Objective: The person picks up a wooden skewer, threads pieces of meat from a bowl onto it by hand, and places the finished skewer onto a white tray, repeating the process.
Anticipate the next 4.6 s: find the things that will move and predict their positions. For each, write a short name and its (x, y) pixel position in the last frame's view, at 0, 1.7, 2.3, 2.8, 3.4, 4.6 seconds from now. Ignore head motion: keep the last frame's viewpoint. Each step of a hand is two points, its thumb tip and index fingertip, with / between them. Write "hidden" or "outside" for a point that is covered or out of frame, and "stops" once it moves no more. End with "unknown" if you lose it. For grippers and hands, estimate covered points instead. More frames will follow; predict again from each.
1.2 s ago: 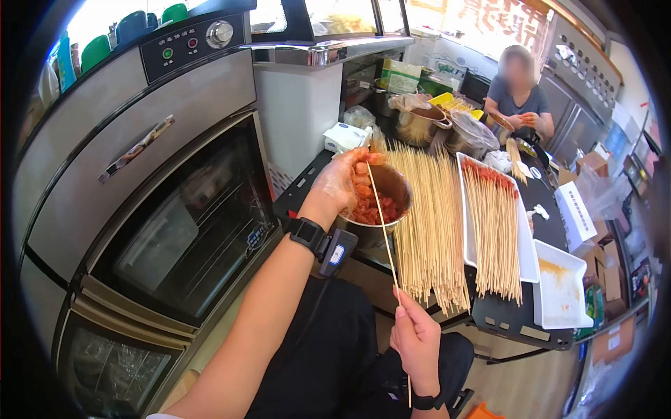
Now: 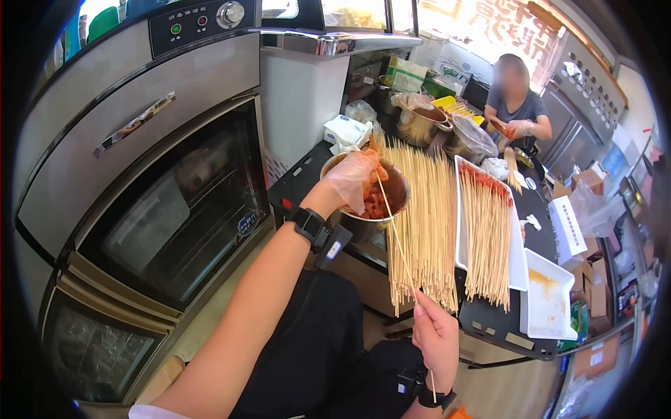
wooden skewer: (413, 286) (486, 243) hidden hidden hidden hidden
wooden skewer: hidden hidden hidden hidden (456, 206) (419, 286)
marinated meat pieces: (374, 167) (492, 160) hidden hidden hidden hidden
left hand: (378, 163)/(378, 177) (375, 191)/(379, 188) (371, 181)/(376, 178) (381, 178)/(382, 178) (377, 171)/(377, 169) (389, 199)/(398, 195)
right hand: (415, 311)/(412, 293) (481, 255)/(488, 235) (445, 237)/(446, 234) (433, 236)/(435, 233) (449, 230)/(445, 228) (414, 225)/(402, 219)

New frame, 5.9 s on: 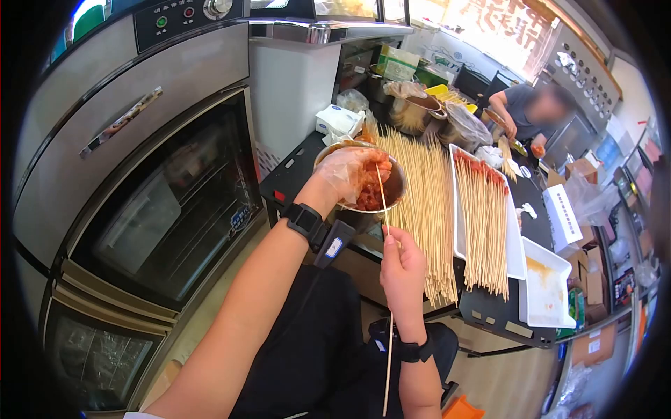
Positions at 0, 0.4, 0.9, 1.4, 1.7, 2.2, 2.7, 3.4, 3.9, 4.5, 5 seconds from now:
wooden skewer: (392, 285) (371, 282) (365, 275) (373, 274) (372, 273) (374, 267) (368, 266) (371, 270) (369, 268) (373, 266) (369, 261)
marinated meat pieces: (375, 162) (370, 160) (362, 154) (362, 153) (362, 153) (364, 146) (365, 147) hidden hidden (365, 144) (374, 148)
left hand: (382, 155)/(385, 157) (376, 152)/(376, 154) (359, 144)/(363, 146) (358, 140)/(362, 144) (358, 141)/(359, 145) (364, 134)/(372, 141) (365, 138)/(379, 152) (382, 150)/(383, 145) (379, 195)/(374, 167) (368, 133)/(372, 140) (373, 139)/(380, 152)
right hand: (388, 238)/(381, 231) (375, 233)/(374, 224) (368, 230)/(371, 216) (366, 235)/(377, 206) (365, 238)/(375, 208) (366, 231)/(377, 202) (358, 233)/(367, 203) (364, 239)/(373, 212) (364, 233)/(375, 205) (367, 219)/(372, 207) (367, 216)/(377, 195)

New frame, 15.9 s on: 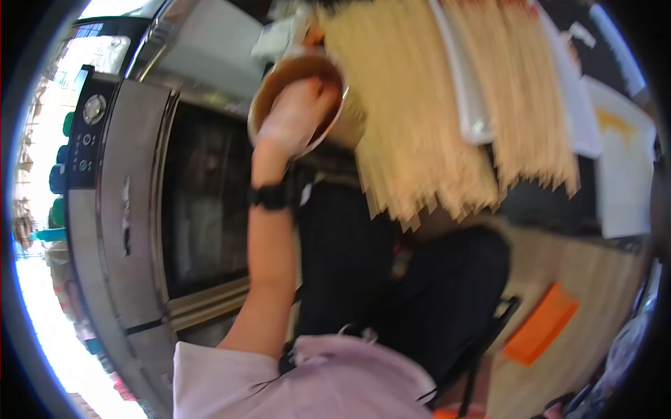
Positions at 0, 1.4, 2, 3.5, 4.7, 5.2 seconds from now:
wooden skewer: hidden hidden hidden hidden (388, 172) (370, 199)
left hand: (331, 93)/(321, 96) (333, 96)/(328, 93) (328, 94)/(323, 92) (307, 117)/(294, 104) (291, 97)/(300, 89) (319, 103)/(314, 97)
right hand: (485, 407)/(488, 409) (474, 406)/(479, 407) (396, 130)/(409, 129) (399, 105)/(403, 98) (373, 155)/(378, 122) (366, 198)/(363, 169)

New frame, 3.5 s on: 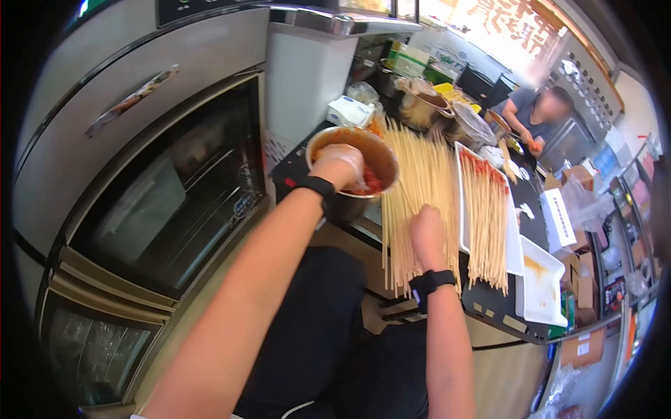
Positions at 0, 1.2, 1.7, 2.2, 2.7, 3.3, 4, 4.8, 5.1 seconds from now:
wooden skewer: hidden (427, 250) (406, 264) (405, 270) (409, 275) (411, 281) (413, 288) (423, 294) (429, 295)
marinated meat pieces: hidden (375, 157) (378, 159) (383, 162) (382, 155) (379, 158) (380, 165) (376, 173) (378, 174)
left hand: (358, 188)/(348, 171) (361, 166)/(365, 165) (372, 184)/(365, 177) (387, 156)/(387, 152) (381, 144)/(390, 147) (381, 150)/(387, 149) (382, 159)/(387, 161) (379, 172)/(384, 177) (380, 174)/(385, 178)
right hand: (420, 217)/(423, 214) (428, 235)/(431, 218) (408, 262)/(406, 243) (404, 268)/(399, 250) (409, 266)/(403, 247) unknown

